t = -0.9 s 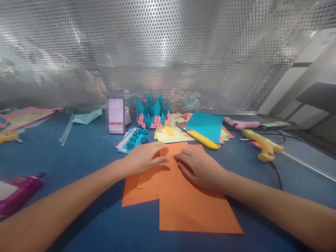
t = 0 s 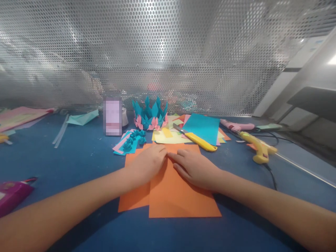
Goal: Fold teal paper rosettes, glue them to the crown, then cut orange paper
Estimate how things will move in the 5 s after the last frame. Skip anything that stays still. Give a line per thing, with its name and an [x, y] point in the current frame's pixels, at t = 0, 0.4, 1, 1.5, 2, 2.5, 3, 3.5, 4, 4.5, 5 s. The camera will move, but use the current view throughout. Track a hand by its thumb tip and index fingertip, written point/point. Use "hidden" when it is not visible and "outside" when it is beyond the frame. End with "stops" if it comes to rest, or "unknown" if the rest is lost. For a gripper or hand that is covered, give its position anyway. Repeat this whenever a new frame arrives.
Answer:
orange paper sheet: [178, 185] [178, 185] [170, 179] [172, 179] [171, 179] [170, 178] [168, 176] [165, 162] [165, 161] [169, 160] [170, 159]
left hand: [164, 154]/[165, 158] [162, 158]/[171, 156] [161, 149]/[157, 152] [157, 148]/[155, 152] [155, 150]/[154, 153] [157, 152]/[160, 155] [164, 161]/[168, 163] [164, 150]/[166, 161] [158, 167]/[168, 154] [164, 168]/[169, 165] [163, 166]/[167, 164]
right hand: [175, 163]/[170, 160] [180, 166]/[184, 170] [180, 165]/[180, 170] [194, 168]/[199, 176] [195, 169]/[206, 174] [197, 166]/[176, 157] [194, 173]/[181, 175] [178, 160]/[187, 166] [176, 158]/[189, 160] stops

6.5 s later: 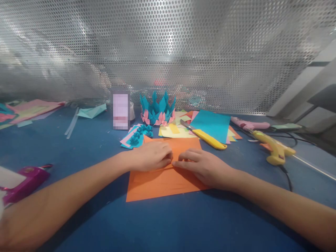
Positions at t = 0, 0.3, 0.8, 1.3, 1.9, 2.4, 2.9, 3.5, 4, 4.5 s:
left hand: [171, 160]/[168, 160] [171, 160]/[168, 162] [171, 161]/[167, 162] [170, 161]/[166, 162] [164, 160]/[164, 162] [167, 163]/[166, 162] [165, 170]/[168, 160] [159, 172]/[166, 163] [160, 173]/[166, 161] [156, 177]/[167, 162]
right hand: [189, 167]/[173, 165] [190, 168]/[172, 166] [191, 172]/[166, 169] [181, 177]/[156, 173] [176, 178]/[150, 175] [191, 165]/[166, 168] [190, 171]/[166, 166] [185, 172]/[166, 169] [183, 175]/[163, 171] [185, 171]/[164, 174]

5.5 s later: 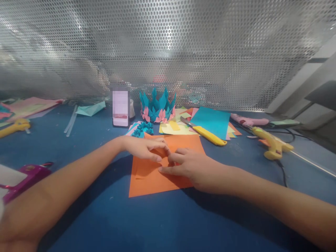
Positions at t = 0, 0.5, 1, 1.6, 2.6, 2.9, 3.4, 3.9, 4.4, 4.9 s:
orange paper sheet: [174, 145] [173, 145] [174, 147] [181, 150] [179, 151] [179, 150] [177, 149] [175, 147] [178, 150] [179, 151]
yellow utility knife: [206, 133] [206, 133] [206, 133] [206, 133] [206, 133] [209, 134] [220, 129] [220, 139] [219, 148] [216, 150]
left hand: [161, 164]/[170, 159] [157, 167]/[170, 158] [164, 170]/[170, 160] [166, 168]/[182, 166] [166, 164]/[166, 169] [174, 166]/[172, 151] [167, 163]/[166, 153] [162, 159]/[163, 150] [159, 159]/[170, 155] [159, 163]/[177, 152]
right hand: [187, 174]/[160, 170] [182, 176]/[153, 172] [194, 162]/[171, 166] [220, 163]/[196, 165] [222, 154]/[213, 162] [217, 141]/[210, 134] [229, 130]/[217, 128] [223, 137]/[223, 143] [218, 150]/[214, 146] [214, 150]/[201, 150]

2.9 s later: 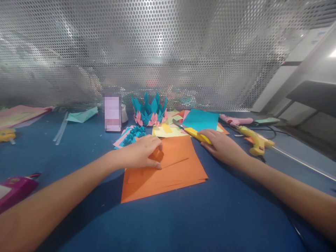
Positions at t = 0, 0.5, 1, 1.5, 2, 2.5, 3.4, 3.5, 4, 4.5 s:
yellow utility knife: [196, 134] [205, 130] [205, 139] [206, 147] [202, 150] [200, 150] [201, 151] [201, 151] [202, 153] [200, 155]
left hand: [162, 167]/[160, 153] [155, 165]/[154, 155] [151, 162]/[152, 152] [148, 161]/[158, 157] [147, 165]/[165, 153] [146, 169]/[165, 153] [147, 168]/[164, 153] [147, 168]/[164, 153] [149, 171]/[165, 153] [160, 170]/[159, 155]
right hand: [202, 141]/[197, 135] [212, 130]/[202, 129] [205, 137]/[208, 143] [203, 149]/[201, 146] [200, 150]/[188, 151] [201, 151]/[190, 152] [204, 153]/[192, 154] [205, 153]/[193, 155] [208, 155]/[195, 155] [204, 155]/[190, 155]

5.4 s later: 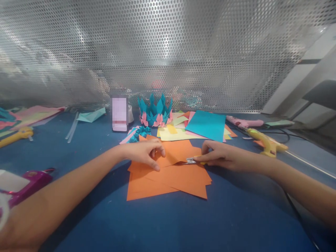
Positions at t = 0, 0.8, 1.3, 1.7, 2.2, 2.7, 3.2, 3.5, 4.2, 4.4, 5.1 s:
yellow utility knife: [202, 161] [202, 159] [194, 164] [194, 166] [193, 168] [186, 170] [180, 170] [178, 169] [177, 169] [176, 170] [179, 168]
left hand: [160, 172]/[162, 157] [155, 172]/[163, 157] [153, 173]/[163, 157] [154, 173]/[163, 158] [153, 171]/[163, 158] [149, 164]/[162, 159] [147, 164]/[161, 159] [147, 165]/[160, 160] [146, 167]/[159, 159] [145, 168]/[159, 160] [145, 170]/[152, 160]
right hand: [207, 161]/[193, 161] [207, 159]/[193, 159] [199, 162]/[183, 161] [199, 164]/[183, 164] [198, 166]/[182, 167] [192, 168]/[181, 172] [187, 167]/[174, 169] [186, 166]/[173, 168] [189, 167]/[170, 168] [189, 167]/[170, 168] [187, 165]/[176, 167]

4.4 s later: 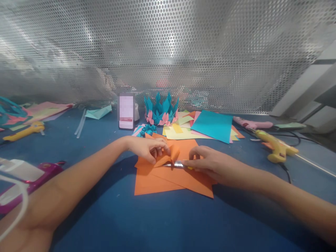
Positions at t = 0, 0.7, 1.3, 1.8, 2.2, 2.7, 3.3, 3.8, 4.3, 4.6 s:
orange paper sheet: [173, 152] [174, 150] [173, 153] [172, 153] [171, 153] [178, 150] [177, 142] [184, 150] [187, 139] [184, 136]
yellow utility knife: [189, 166] [192, 164] [184, 168] [183, 169] [186, 170] [203, 163] [219, 145] [233, 144] stops
orange paper triangle: hidden hidden hidden hidden hidden hidden hidden [208, 138] [215, 128] [223, 127]
left hand: [155, 164]/[168, 157] [155, 166]/[162, 157] [152, 160]/[167, 158] [151, 160]/[167, 158] [160, 161]/[172, 151] [173, 155]/[168, 152] [174, 141]/[174, 141] [177, 137]/[178, 140] [173, 137]/[186, 136] [170, 142]/[185, 138]
right hand: [198, 165]/[180, 165] [198, 162]/[185, 164] [190, 164]/[177, 167] [189, 166]/[175, 169] [192, 167]/[178, 169] [211, 162]/[197, 164] [209, 142]/[205, 143] [215, 136]/[217, 135] [238, 125]/[232, 126] [211, 139]/[205, 138]

